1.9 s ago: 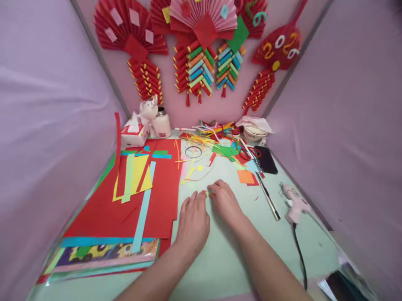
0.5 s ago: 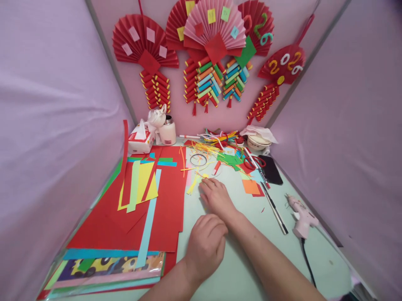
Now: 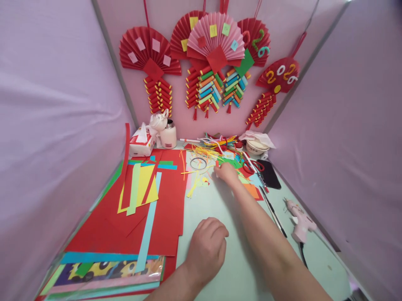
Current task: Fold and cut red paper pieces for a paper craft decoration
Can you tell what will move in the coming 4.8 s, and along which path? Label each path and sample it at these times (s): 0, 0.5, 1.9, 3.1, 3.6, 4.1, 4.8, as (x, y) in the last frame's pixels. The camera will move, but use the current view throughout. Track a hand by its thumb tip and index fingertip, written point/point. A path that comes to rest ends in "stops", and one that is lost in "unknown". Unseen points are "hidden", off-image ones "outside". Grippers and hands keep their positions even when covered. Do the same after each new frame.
right hand: (216, 167)/(219, 173) (246, 167)/(251, 168) (218, 173)/(213, 168) (250, 168)/(254, 168) (255, 165)/(259, 165) (256, 160)/(261, 161) (252, 156)/(253, 162)

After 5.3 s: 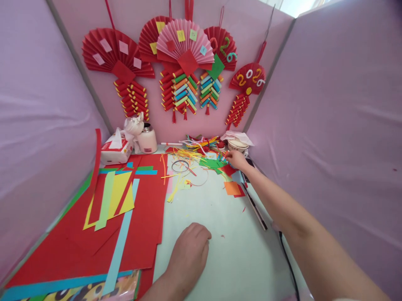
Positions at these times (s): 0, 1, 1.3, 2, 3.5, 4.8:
small red paper rectangle: (92, 238) (92, 238) (92, 238) (92, 238) (61, 279) (175, 254)
small red paper square: (228, 170) (231, 166) (232, 160) (223, 171) stops
left hand: (201, 240)/(210, 244) (200, 242)/(210, 244) (201, 243)/(211, 245) (207, 248)/(211, 247) outside/(65, 280) (149, 275)/(151, 281)
right hand: (227, 159)/(225, 158) (235, 166)/(235, 170) (239, 162)/(238, 164) (207, 202)/(206, 195) (196, 226)/(194, 225) (191, 239)/(190, 231)

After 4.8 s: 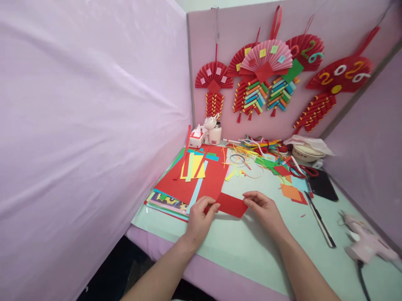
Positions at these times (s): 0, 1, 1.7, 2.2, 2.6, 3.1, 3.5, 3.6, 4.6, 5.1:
large red paper sheet: (195, 181) (195, 181) (195, 181) (195, 181) (195, 181) (196, 180) (194, 179) (194, 179) (195, 171) (201, 173)
small red paper rectangle: (231, 205) (224, 207) (210, 197) (175, 177) (167, 178) stops
yellow paper sheet: (193, 167) (193, 167) (193, 167) (193, 167) (193, 167) (193, 167) (193, 167) (193, 167) (188, 159) (190, 162)
long light blue paper strip: (197, 188) (197, 188) (197, 188) (197, 188) (197, 188) (197, 188) (197, 188) (194, 179) hidden hidden
left hand: (217, 203)/(217, 208) (215, 205)/(215, 204) (199, 199)/(198, 194) (176, 188)/(179, 182) (193, 198)/(195, 186) (203, 203)/(202, 192) (201, 200)/(197, 190) (200, 196)/(194, 189) (189, 174)/(193, 168) (192, 175)/(193, 169)
right hand: (245, 199)/(243, 197) (239, 205)/(238, 203) (245, 199)/(240, 200) (243, 201)/(239, 203) (222, 203)/(224, 208) (216, 198)/(217, 199) (212, 199)/(216, 195) (213, 198)/(215, 194) (185, 193)/(188, 192) (197, 187)/(207, 181)

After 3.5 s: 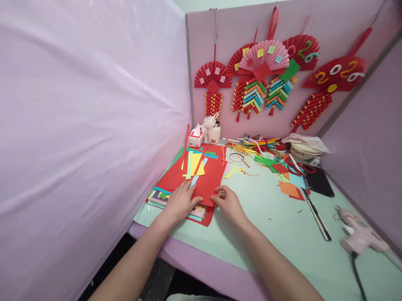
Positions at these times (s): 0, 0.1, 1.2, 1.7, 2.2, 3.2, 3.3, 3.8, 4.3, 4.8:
large red paper sheet: (195, 177) (195, 177) (197, 169) (202, 172) (202, 174) (240, 211) (236, 209) stops
medium red paper rectangle: hidden hidden hidden hidden hidden (213, 148) (213, 148) (208, 144) (205, 143) (225, 117)
yellow paper sheet: (193, 164) (193, 164) (188, 158) (189, 161) (189, 162) (185, 162) stops
long light blue paper strip: (197, 177) (195, 177) hidden hidden hidden (185, 180) (197, 163) stops
left hand: (201, 197)/(197, 188) (200, 194)/(194, 187) (190, 172)/(193, 167) (192, 173)/(193, 168) (191, 173)/(193, 168) (201, 165)/(199, 159) (201, 171)/(199, 163) (196, 180)/(194, 170) stops
right hand: (212, 196)/(216, 193) (213, 195)/(215, 191) (186, 190)/(189, 190) (197, 185)/(207, 179) (215, 179)/(214, 172) (270, 220)/(270, 207) (267, 209)/(268, 196) (205, 147)/(206, 149) (204, 137)/(206, 139) (245, 108)/(245, 108)

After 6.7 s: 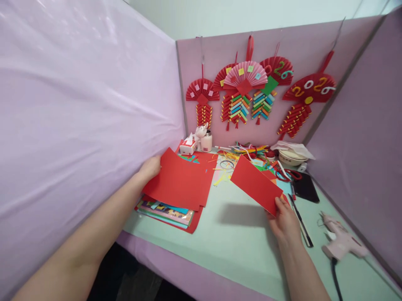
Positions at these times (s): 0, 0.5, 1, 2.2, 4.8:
large red paper sheet: (195, 197) (180, 184) (180, 184) (195, 226) (190, 173)
medium red paper rectangle: (256, 184) (254, 186) (250, 187) (205, 224) (226, 197)
right hand: (273, 197)/(276, 196) (272, 197)/(275, 196) (270, 198)/(272, 198) (230, 208)/(232, 212) (235, 197)/(233, 200)

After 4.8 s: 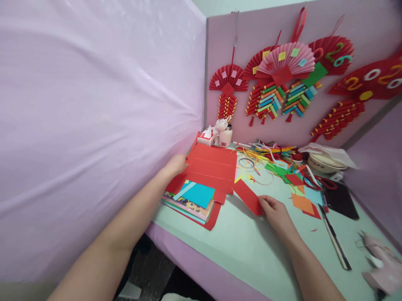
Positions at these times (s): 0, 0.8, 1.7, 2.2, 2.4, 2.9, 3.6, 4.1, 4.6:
small red paper rectangle: hidden (176, 174) (229, 174) (246, 193) (252, 193) (251, 200) (251, 202) (247, 200) (258, 215)
medium red paper rectangle: (247, 197) (243, 218) hidden hidden hidden hidden hidden hidden hidden
small red paper square: (294, 180) (294, 180) (294, 180) (294, 180) (294, 180) (294, 176) (301, 170) (250, 201) (259, 205)
left hand: (188, 169)/(188, 167) (178, 180)/(174, 169) (226, 167)/(224, 164) (244, 189)/(248, 188) (248, 195)/(252, 193) (250, 200)/(251, 197) (250, 202)/(254, 197) (250, 197)/(250, 195) (257, 204)/(257, 203)
right hand: (259, 199)/(255, 201) (257, 213)/(252, 219) unknown

